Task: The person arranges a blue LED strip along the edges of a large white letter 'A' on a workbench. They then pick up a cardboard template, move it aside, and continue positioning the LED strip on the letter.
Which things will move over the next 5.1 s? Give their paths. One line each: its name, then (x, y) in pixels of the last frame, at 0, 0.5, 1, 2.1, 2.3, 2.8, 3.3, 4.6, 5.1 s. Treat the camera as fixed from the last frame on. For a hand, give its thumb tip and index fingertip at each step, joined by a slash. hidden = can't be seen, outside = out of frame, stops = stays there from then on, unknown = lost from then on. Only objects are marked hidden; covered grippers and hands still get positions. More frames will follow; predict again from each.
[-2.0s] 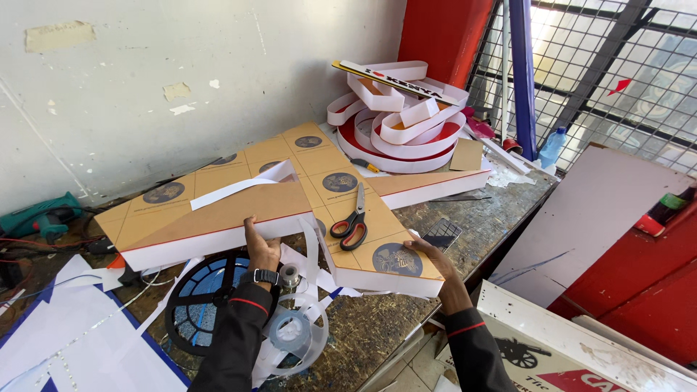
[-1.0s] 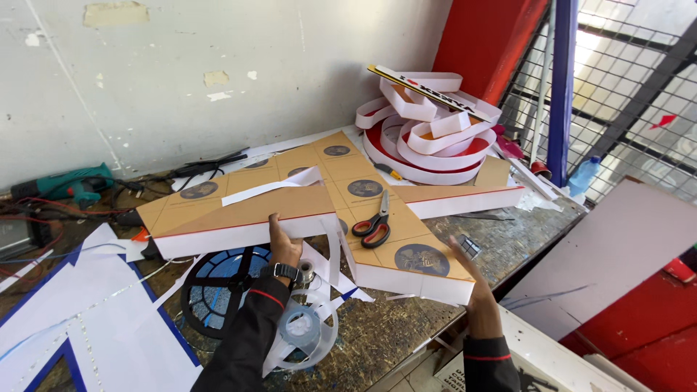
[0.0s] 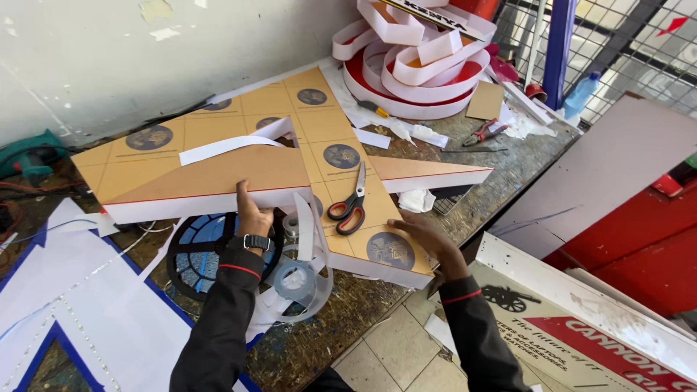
brown cardboard-faced 3D letter: (303, 156) (307, 157) (305, 156) (308, 153) (322, 141) (359, 94) (364, 92) (355, 93) (357, 91)
red and black scissors: (354, 204) (347, 212) (298, 278) stops
left hand: (243, 166)/(249, 179) (246, 171)/(254, 183) (249, 175)/(250, 174) (246, 180)/(250, 185) (258, 171)/(262, 174) (295, 115)/(296, 118) (316, 101)/(317, 102) (334, 107)/(324, 119) (343, 106)/(340, 122)
right hand: (382, 219)/(382, 216) (335, 265)/(333, 258) (314, 334)/(312, 324) (382, 194)/(382, 205) (395, 193)/(395, 198) (415, 157)/(418, 160) (402, 145)/(412, 136) (417, 129)/(416, 122) (425, 125)/(414, 119)

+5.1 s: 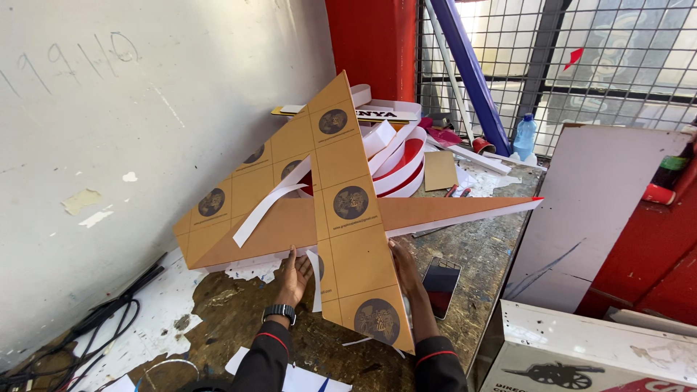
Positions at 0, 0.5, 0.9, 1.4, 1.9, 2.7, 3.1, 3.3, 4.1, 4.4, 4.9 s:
brown cardboard-faced 3D letter: (315, 203) (304, 227) stops
small clear tape roll: outside outside outside outside (306, 362) stops
left hand: (295, 238)/(299, 251) (314, 288)/(301, 281) outside outside outside outside outside outside unknown
right hand: (385, 236)/(373, 230) (405, 242)/(390, 232) outside/(304, 378) outside outside outside outside outside outside outside outside

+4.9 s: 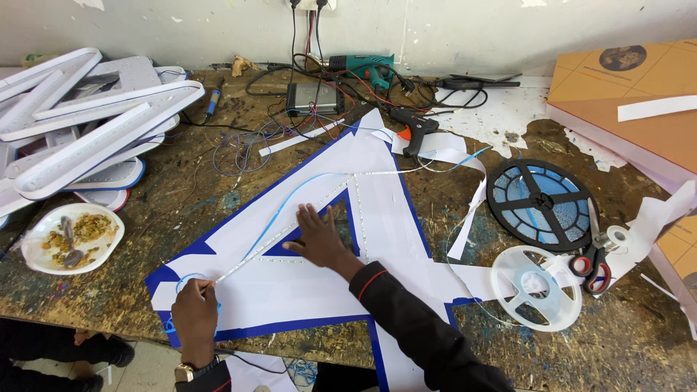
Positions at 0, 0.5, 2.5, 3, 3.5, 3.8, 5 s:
flat white letter with blue edges: (376, 240) (376, 240) (393, 246) (437, 249) (395, 250) (375, 245) (411, 246)
LED strip with blue backing: (251, 253) (257, 243) (391, 193) stops
left hand: (215, 284)/(213, 286) (219, 290)/(216, 291) (367, 327)/(363, 308) unknown
right hand: (275, 250)/(290, 208) (237, 321)/(234, 265) (411, 358)/(410, 337) (463, 339)/(459, 327) (449, 354)/(451, 331) (483, 350)/(496, 334) (469, 381)/(487, 330)

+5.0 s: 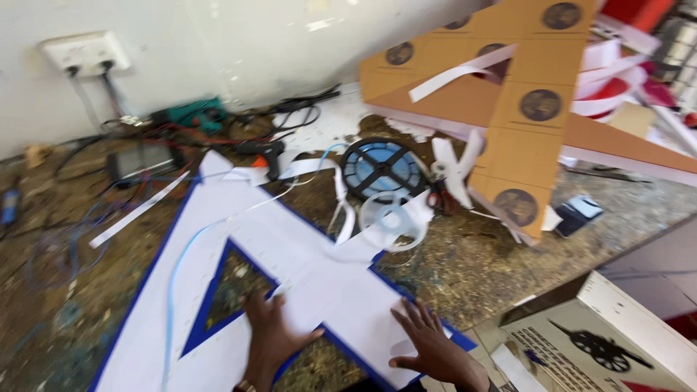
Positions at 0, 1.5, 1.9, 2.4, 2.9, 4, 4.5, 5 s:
flat white letter with blue edges: (292, 272) (298, 259) stops
LED strip with blue backing: (174, 272) outside outside outside outside outside outside outside
left hand: (323, 339)/(283, 305) outside outside outside outside outside outside outside/(214, 383)
right hand: (390, 368)/(391, 314) (263, 295)/(256, 295) (338, 251)/(329, 251) (337, 264)/(330, 260) outside (256, 345)/(255, 328) outside outside

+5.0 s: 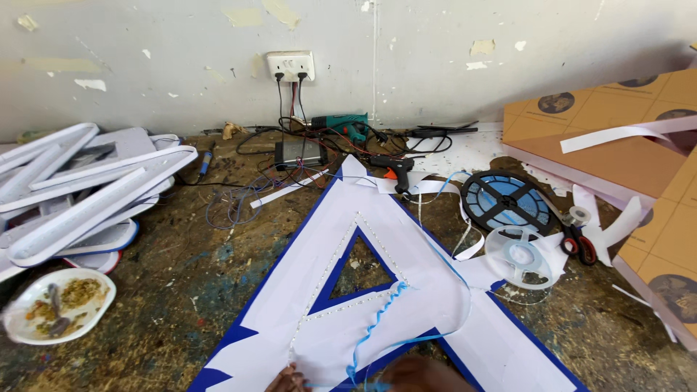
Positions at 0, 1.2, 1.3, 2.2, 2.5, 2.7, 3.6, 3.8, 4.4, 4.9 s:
LED strip with blue backing: (296, 340) (285, 352) (283, 353) (277, 360) (278, 363) (285, 354) (272, 357) stops
left hand: (299, 361)/(305, 352) (273, 376)/(291, 387) (267, 378)/outside outside outside outside outside outside outside outside
right hand: outside (608, 259)/(612, 269) (548, 269)/(547, 266) (296, 351)/(293, 315) (294, 351)/(296, 312) (294, 351)/(295, 312) (295, 350)/(297, 311) (295, 349)/(296, 310) (298, 319)/(294, 315) (299, 320)/(297, 319)

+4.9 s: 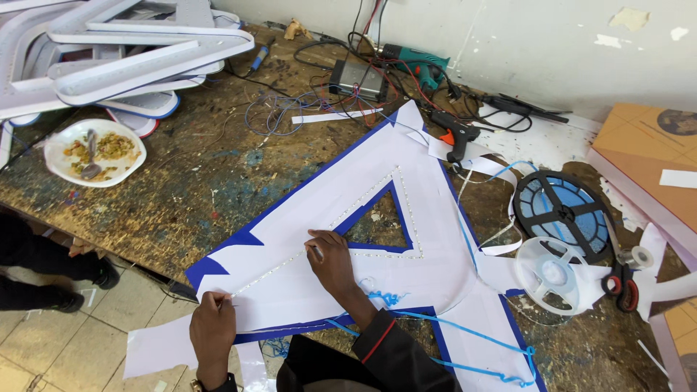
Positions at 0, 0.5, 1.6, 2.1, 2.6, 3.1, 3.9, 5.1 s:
LED strip with blue backing: (269, 272) (269, 272) (269, 271) (266, 274) (266, 284) (262, 289) stops
left hand: (227, 302)/(229, 302) (227, 302)/(228, 304) (227, 300)/(228, 309) (223, 303)/(222, 318) (230, 316)/(231, 319) (233, 321)/(232, 332) stops
right hand: (305, 250)/(303, 248) (306, 249)/(304, 248) (306, 250)/(303, 247) (303, 258)/(302, 248) (283, 281)/(301, 241) (263, 310)/(283, 266) stops

